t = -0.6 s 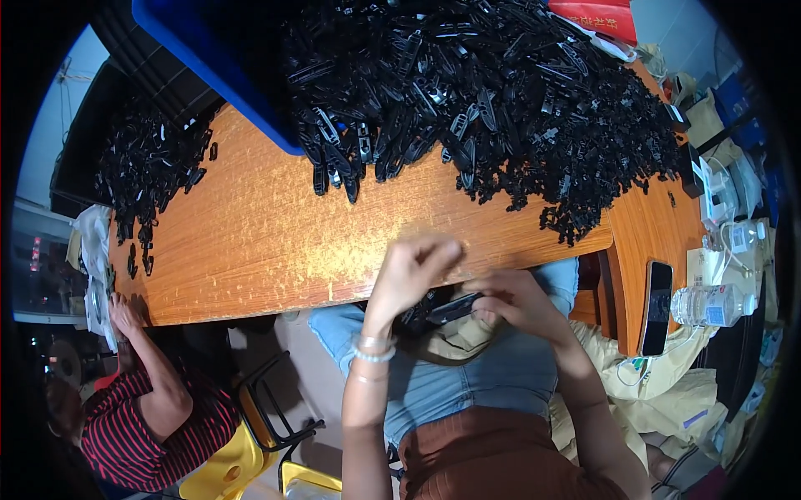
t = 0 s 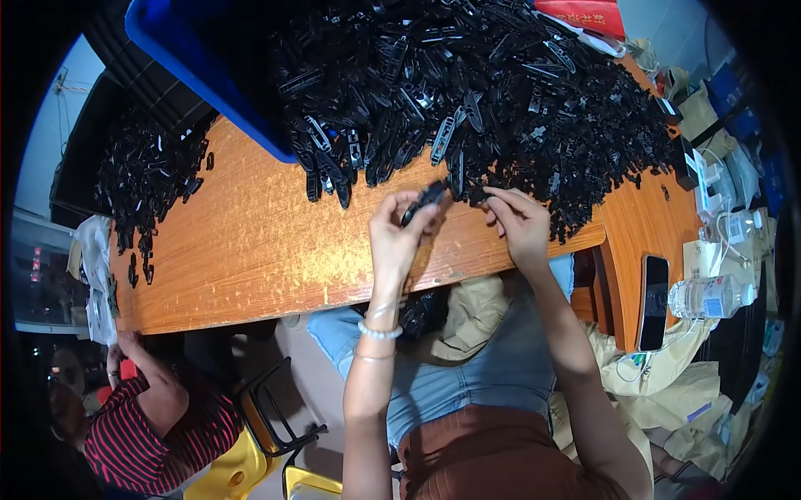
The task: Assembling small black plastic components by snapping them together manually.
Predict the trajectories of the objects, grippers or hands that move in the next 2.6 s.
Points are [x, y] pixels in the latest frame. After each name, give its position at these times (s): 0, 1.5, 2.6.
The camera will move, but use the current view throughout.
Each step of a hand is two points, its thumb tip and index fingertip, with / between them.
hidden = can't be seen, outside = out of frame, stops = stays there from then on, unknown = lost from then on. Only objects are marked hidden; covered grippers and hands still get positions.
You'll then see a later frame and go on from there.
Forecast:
long black plastic shell: [424, 201] hidden [440, 262]
small black plastic clip: hidden [476, 180] [460, 256]
left hand: [434, 206]/[424, 199] [462, 173]/[440, 180] [452, 274]/[446, 251]
right hand: [494, 201]/[487, 192] [478, 185]/[480, 178] [473, 253]/[467, 246]

